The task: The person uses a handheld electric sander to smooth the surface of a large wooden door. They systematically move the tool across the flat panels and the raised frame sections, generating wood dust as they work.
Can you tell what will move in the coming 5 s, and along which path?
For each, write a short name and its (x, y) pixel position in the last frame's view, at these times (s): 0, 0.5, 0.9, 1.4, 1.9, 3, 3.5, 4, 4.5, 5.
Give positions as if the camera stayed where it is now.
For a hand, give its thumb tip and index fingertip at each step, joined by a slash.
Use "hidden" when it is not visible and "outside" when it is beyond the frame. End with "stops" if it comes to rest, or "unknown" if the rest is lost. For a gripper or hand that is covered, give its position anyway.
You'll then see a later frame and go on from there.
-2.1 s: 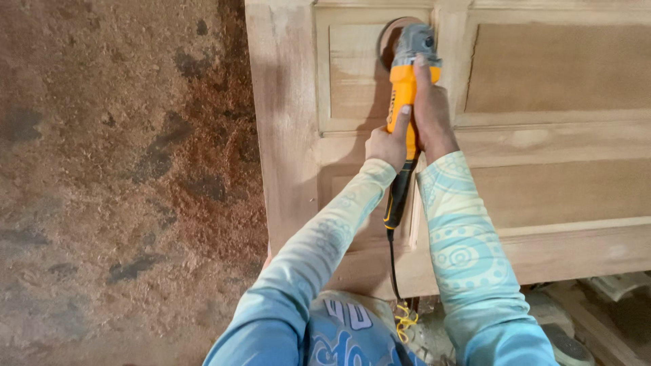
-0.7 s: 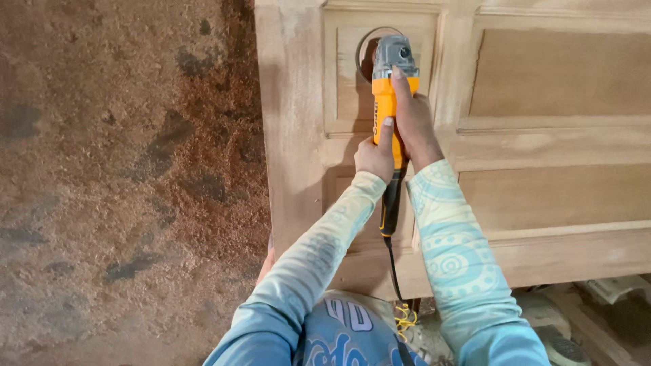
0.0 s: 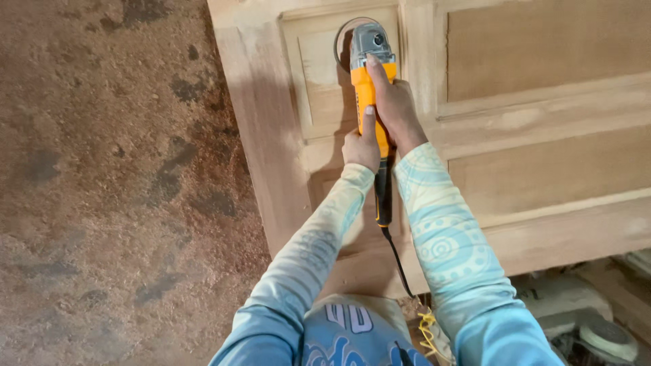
yellow electric disc sander: (372, 100) (382, 96) (376, 100) (376, 104) (368, 112) (370, 125) (351, 132) (355, 134) (346, 138) (349, 135)
left hand: (371, 114)/(374, 137) (377, 111)/(375, 136) (374, 110)/(376, 134) (375, 113)/(375, 137) (367, 119)/(369, 143) (371, 138)/(371, 158) (352, 141)/(359, 162) (352, 145)/(358, 163) (349, 147)/(357, 167) (349, 149)/(357, 169)
right hand: (373, 64)/(364, 88) (384, 61)/(372, 88) (379, 59)/(369, 87) (380, 63)/(369, 87) (371, 70)/(361, 93) (376, 90)/(361, 110) (347, 98)/(343, 116) (350, 101)/(343, 117) (343, 105)/(342, 122) (343, 104)/(339, 121)

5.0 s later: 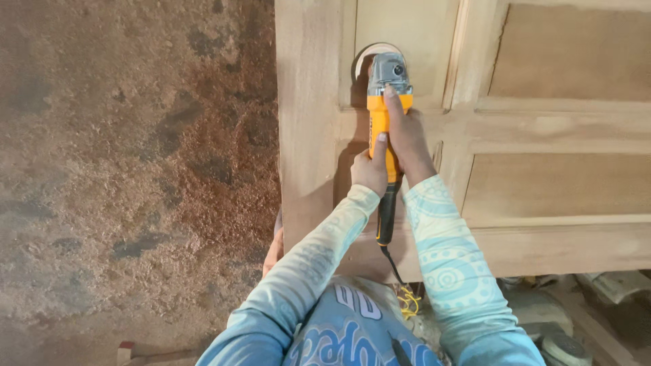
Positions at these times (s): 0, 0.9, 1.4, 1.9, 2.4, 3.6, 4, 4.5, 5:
yellow electric disc sander: (384, 125) (409, 131) (418, 133) (390, 135) (373, 136) (440, 128) (438, 107) (392, 110) (421, 110)
left hand: (382, 140)/(382, 161) (412, 142)/(407, 162) (420, 145)/(413, 165) (391, 148)/(389, 168) (376, 150)/(381, 166) (440, 139)/(430, 159) (437, 119)/(426, 140) (395, 122)/(397, 141) (418, 122)/(409, 142)
right hand: (389, 93)/(377, 110) (422, 96)/(407, 116) (433, 101)/(413, 117) (399, 102)/(384, 119) (376, 107)/(369, 125) (456, 95)/(436, 111) (456, 71)/(433, 93) (400, 76)/(390, 99) (436, 73)/(414, 95)

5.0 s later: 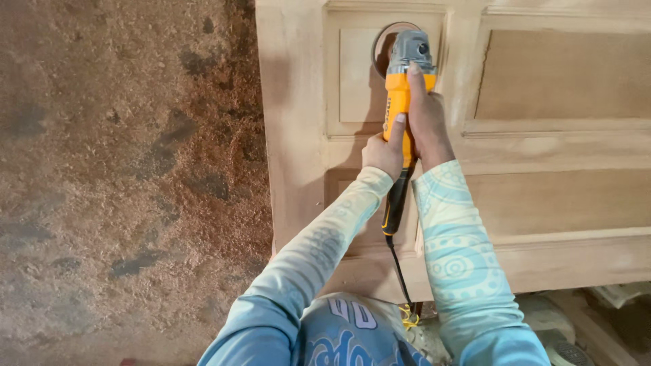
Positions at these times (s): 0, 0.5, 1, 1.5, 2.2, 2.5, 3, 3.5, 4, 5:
yellow electric disc sander: (403, 106) (386, 102) (371, 115) (407, 112) (394, 107) (424, 117) (419, 142) (378, 150) (405, 152) (405, 99)
left hand: (400, 118)/(394, 140) (385, 116)/(384, 139) (372, 125)/(377, 144) (406, 123)/(401, 145) (396, 115)/(398, 137) (425, 129)/(418, 150) (418, 154)/(413, 171) (379, 160)/(384, 175) (406, 162)/(403, 178) (403, 105)/(397, 128)
right hand: (414, 66)/(395, 90) (391, 64)/(377, 87) (372, 76)/(365, 100) (416, 75)/(400, 96) (399, 67)/(390, 92) (438, 81)/(420, 102) (432, 108)/(413, 128) (380, 120)/(375, 139) (416, 119)/(402, 140) (416, 56)/(400, 81)

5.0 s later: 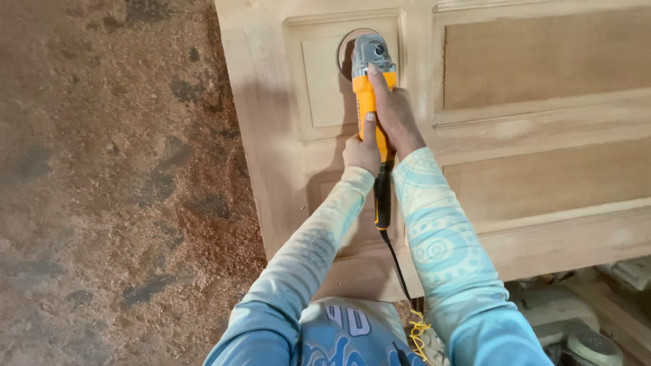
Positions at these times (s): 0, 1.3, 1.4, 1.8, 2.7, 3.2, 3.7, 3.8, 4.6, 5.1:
yellow electric disc sander: (371, 110) (424, 229) (440, 232) (503, 253) (470, 217) (556, 211) (533, 207) (525, 209) (431, 212) (443, 219)
left hand: (370, 116)/(371, 138) (425, 257)/(406, 242) (438, 260)/(420, 246) (489, 262)/(487, 263) (458, 225)/(472, 229) (546, 219)/(529, 234) (520, 210)/(509, 228) (510, 211)/(500, 229) (422, 216)/(431, 229) (430, 226)/(446, 234)
right hand: (373, 68)/(364, 94) (410, 233)/(413, 221) (426, 238)/(429, 225) (496, 265)/(499, 252) (470, 227)/(467, 217) (548, 213)/(550, 208) (522, 206)/(526, 206) (513, 208)/(517, 208) (422, 216)/(423, 210) (437, 227)/(439, 221)

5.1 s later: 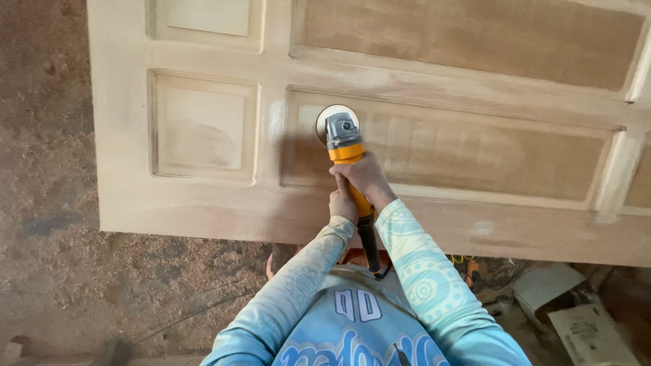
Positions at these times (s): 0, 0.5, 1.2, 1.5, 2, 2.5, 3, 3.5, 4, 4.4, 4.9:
yellow electric disc sander: (350, 169) (414, 186) (394, 185) (355, 172) (332, 165) (381, 176) (438, 178) (445, 178) (394, 170) (343, 163) (341, 169)
left hand: (338, 176)/(360, 192) (406, 188)/(408, 209) (379, 188)/(396, 206) (342, 178)/(359, 195) (318, 166)/(344, 181) (368, 178)/(383, 198) (430, 177)/(423, 196) (436, 176)/(421, 198) (382, 168)/(382, 191) (338, 165)/(339, 170) (329, 170)/(348, 187)
right hand: (334, 169)/(339, 165) (403, 182)/(406, 178) (382, 184)/(385, 180) (338, 171)/(341, 167) (317, 162)/(319, 159) (367, 175)/(370, 171) (427, 172)/(430, 171) (432, 170)/(434, 168) (375, 163)/(379, 163) (326, 157)/(329, 154) (328, 167)/(332, 163)

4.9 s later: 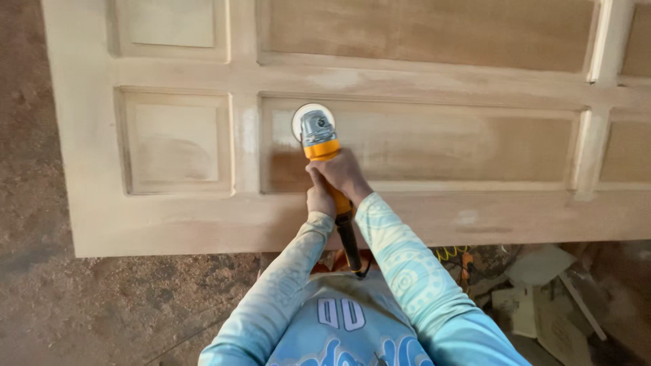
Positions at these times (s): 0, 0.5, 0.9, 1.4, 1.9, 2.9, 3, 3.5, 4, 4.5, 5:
yellow electric disc sander: (325, 166) (388, 166) (433, 169) (468, 185) (427, 180) (353, 174) (348, 174) (318, 176) (380, 184) (464, 193) (421, 187)
left hand: (313, 168)/(335, 184) (375, 169)/(390, 186) (426, 172)/(415, 182) (463, 184)/(443, 205) (420, 181)/(411, 204) (343, 176)/(351, 196) (337, 175)/(347, 195) (313, 182)/(322, 187) (370, 187)/(381, 203) (458, 193)/(439, 213) (413, 187)/(408, 206)
right hand: (310, 164)/(314, 160) (376, 165)/(379, 162) (419, 166)/(422, 165) (455, 178)/(460, 171) (411, 177)/(415, 168) (333, 174)/(336, 172) (327, 174)/(330, 172) (300, 180)/(304, 176) (365, 183)/(367, 179) (452, 187)/(453, 184) (408, 182)/(410, 181)

